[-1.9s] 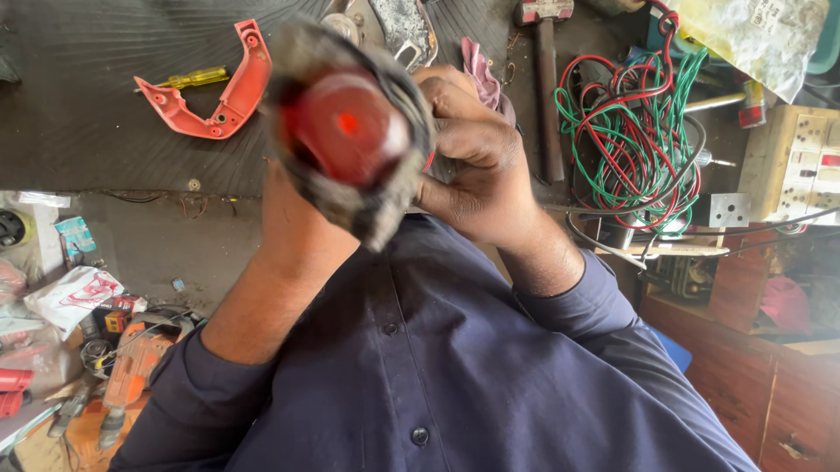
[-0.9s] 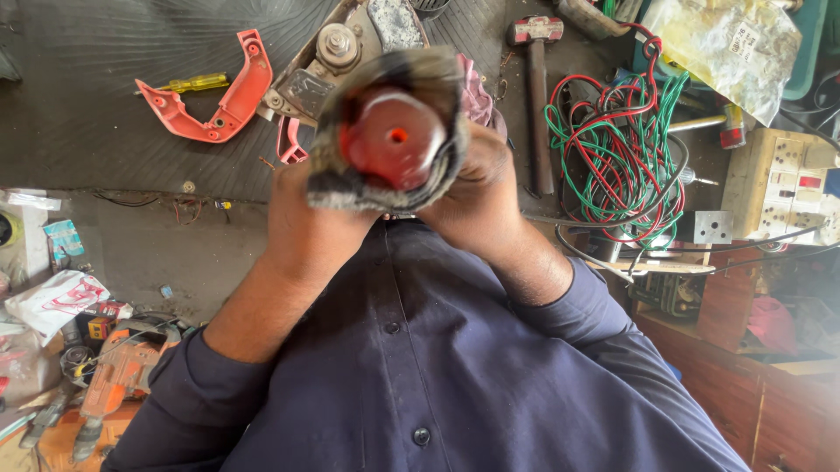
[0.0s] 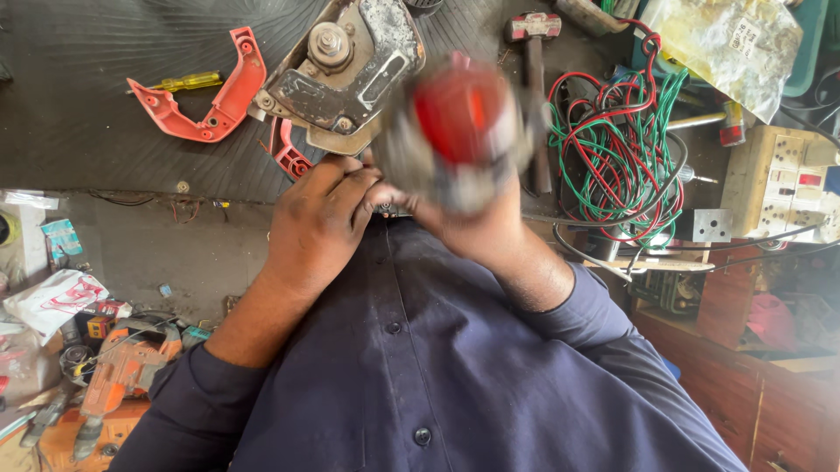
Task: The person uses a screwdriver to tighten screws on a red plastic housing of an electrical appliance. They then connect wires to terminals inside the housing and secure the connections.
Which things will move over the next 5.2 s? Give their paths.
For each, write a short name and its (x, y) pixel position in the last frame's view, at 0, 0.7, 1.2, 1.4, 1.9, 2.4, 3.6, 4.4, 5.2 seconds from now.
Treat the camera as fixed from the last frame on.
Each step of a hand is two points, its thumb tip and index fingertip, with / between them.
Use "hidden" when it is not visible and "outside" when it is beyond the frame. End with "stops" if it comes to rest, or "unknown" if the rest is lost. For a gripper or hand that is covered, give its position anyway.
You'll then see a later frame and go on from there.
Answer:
long screwdriver with cloth-wrapped red handle: (457, 131) (485, 98) (505, 91) (475, 76) (423, 81) (452, 68) (454, 55) (434, 53) (465, 128)
left hand: (373, 189)/(370, 172) (370, 192)/(362, 178) (368, 186)/(358, 178) (365, 187)/(364, 168) (380, 185)/(373, 167) (388, 182)/(374, 165) (383, 169)/(373, 142) (386, 168)/(379, 141) (412, 172)/(399, 155)
right hand: (394, 194)/(398, 136) (409, 176)/(396, 146) (394, 169)/(389, 156) (407, 170)/(398, 149) (402, 170)/(404, 157) (401, 165)/(396, 150) (398, 148)/(397, 130) (393, 153)/(391, 136) (510, 48)/(425, 137)

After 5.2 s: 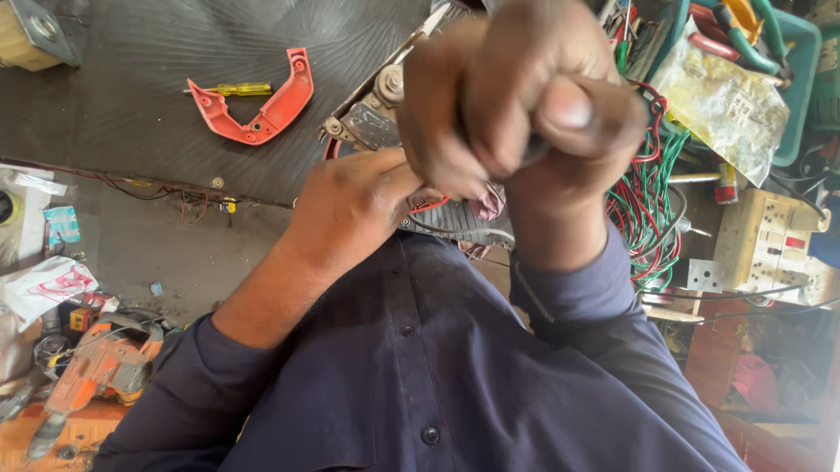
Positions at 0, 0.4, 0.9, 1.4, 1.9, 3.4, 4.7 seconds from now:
long screwdriver with cloth-wrapped red handle: (528, 147) (496, 165) (475, 125) (488, 157) (432, 96) (379, 91) (428, 90)
left hand: (435, 194)/(424, 177) (431, 192)/(420, 175) (432, 185)/(416, 172) (350, 220)/(344, 64) (426, 193)/(383, 46) (434, 177)/(425, 140) (443, 176)/(432, 150)
right hand: (582, 89)/(485, 153) (577, 165)/(478, 134) (530, 160)/(482, 78) (512, 116)/(415, 106) (461, 152)/(412, 96) (400, 190)/(410, 162) (411, 191)/(414, 163)

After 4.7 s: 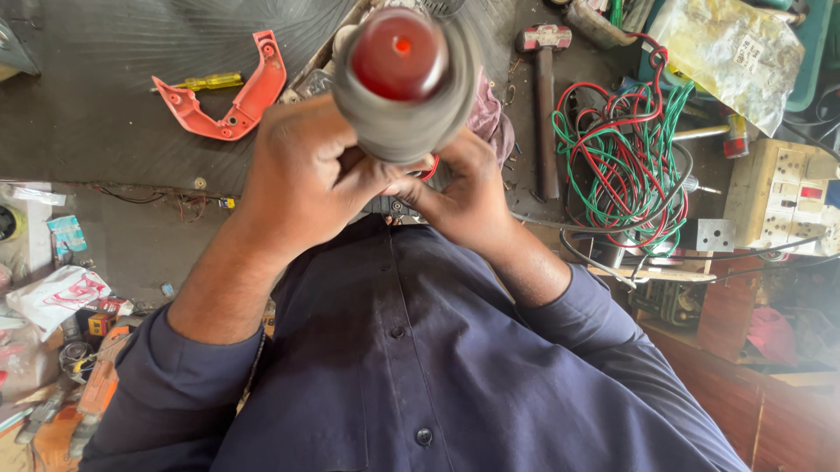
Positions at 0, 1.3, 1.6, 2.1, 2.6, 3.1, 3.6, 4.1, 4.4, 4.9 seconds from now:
long screwdriver with cloth-wrapped red handle: (402, 81) (415, 86) (398, 86) (386, 185) (395, 178) (338, 207) outside (100, 57) (94, 76) (86, 79)
left hand: (426, 168)/(413, 143) (437, 172)/(410, 146) (425, 181)/(407, 160) (436, 235)/(453, 170) (417, 224)/(432, 174) (412, 236)/(439, 161) (185, 17)/(226, 78) (109, 101)/(113, 132) (90, 102)/(77, 109) (228, 163)/(229, 169)
right hand: (401, 181)/(401, 153) (408, 169)/(416, 143) (410, 174)/(408, 167) (442, 215)/(441, 181) (432, 220)/(444, 182) (421, 215)/(441, 187) (407, 195)/(427, 189) (411, 202)/(426, 189) (414, 205)/(423, 190) (413, 208)/(419, 195)

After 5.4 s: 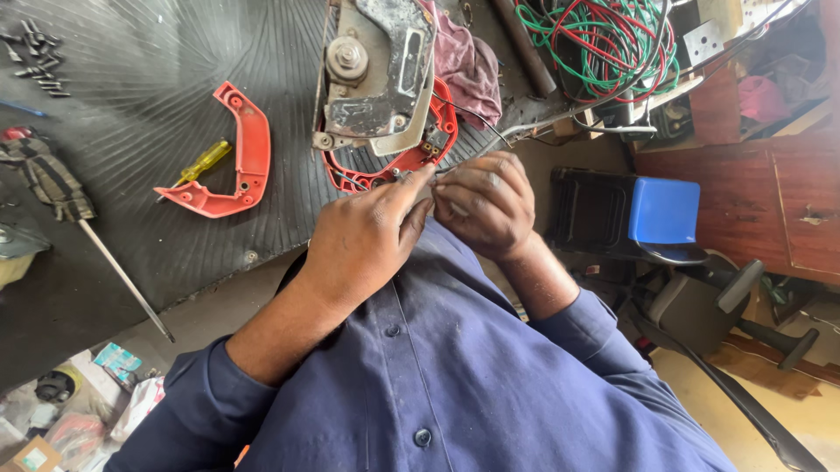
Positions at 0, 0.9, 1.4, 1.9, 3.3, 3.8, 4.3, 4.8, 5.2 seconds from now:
thin blue wire: (356, 193) (345, 173) (347, 173) (349, 181) (386, 194) (356, 184) (358, 181) (361, 175) (358, 182)
left hand: (429, 208)/(429, 170) (430, 188)/(431, 170) (429, 191)/(426, 176) (410, 199)/(409, 184) (397, 188)/(389, 179) (386, 177)/(374, 173) (384, 180)/(374, 172) stops
right hand: (437, 186)/(442, 186) (437, 192)/(446, 180) (437, 197)/(449, 192) (449, 176)/(460, 164) (406, 194)/(423, 173) (424, 194)/(417, 182) (442, 199)/(424, 179) (439, 199)/(427, 168) (443, 190)/(438, 173)

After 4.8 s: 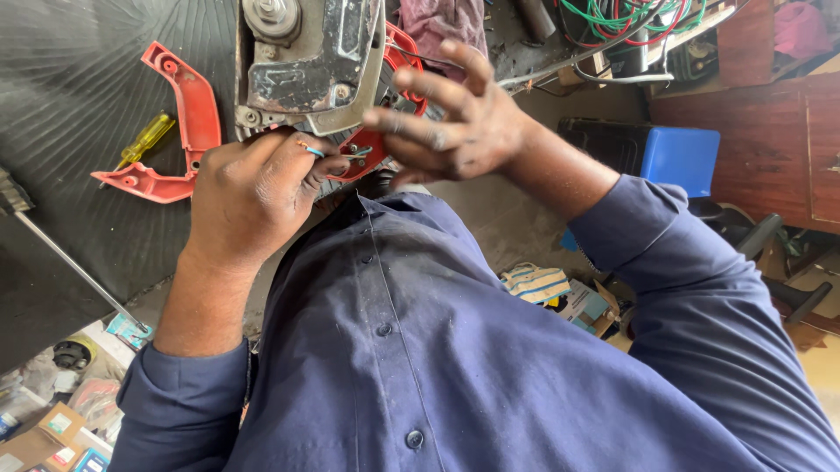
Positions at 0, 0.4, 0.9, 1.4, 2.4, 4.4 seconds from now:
dark power cord: (532, 76) (532, 76) (532, 76) (532, 76) (532, 76) (608, 22)
thin blue wire: (314, 151) (310, 162) (314, 163) (318, 170) (327, 153) (327, 153)
left hand: (342, 159)/(326, 147) (341, 165)/(323, 155) (347, 174)/(323, 166) (344, 179)/(321, 172) (285, 206)/(290, 213) (114, 59)/(63, 56)
right hand: (414, 173)/(396, 137) (415, 164)/(406, 145) (387, 185)/(396, 135) (399, 164)/(400, 136) (378, 151)/(379, 136) (459, 67)/(450, 46)

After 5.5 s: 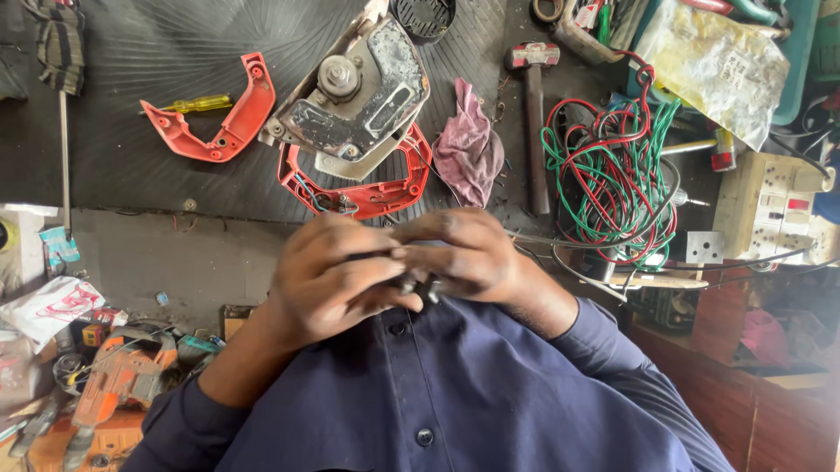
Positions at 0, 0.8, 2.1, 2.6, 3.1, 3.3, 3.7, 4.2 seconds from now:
long screwdriver with cloth-wrapped red handle: (62, 87) (62, 87) (60, 91) (5, 130) (143, 254) (163, 251) (322, 288) (244, 304)
small black trigger switch: (417, 282) hidden hidden (387, 219) (387, 222) (387, 222) hidden hidden
dark power cord: (551, 241) (483, 225) (544, 234) (539, 234) (536, 235) (533, 236) (550, 239) hidden
left hand: (414, 296)/(392, 259) (340, 240)/(319, 189) (76, 158)/(51, 155) (148, 178)/(148, 173) (320, 202)/(312, 197) (323, 203)/(318, 203) (312, 218)/(336, 207) (329, 195)/(347, 168)
right hand: (403, 282)/(403, 247) (488, 14)/(503, 18) (416, 221)/(410, 214) (407, 232)/(401, 222) (409, 232)/(401, 222) (409, 231)/(401, 222) (424, 258)/(420, 203) (198, 341)/(211, 216)

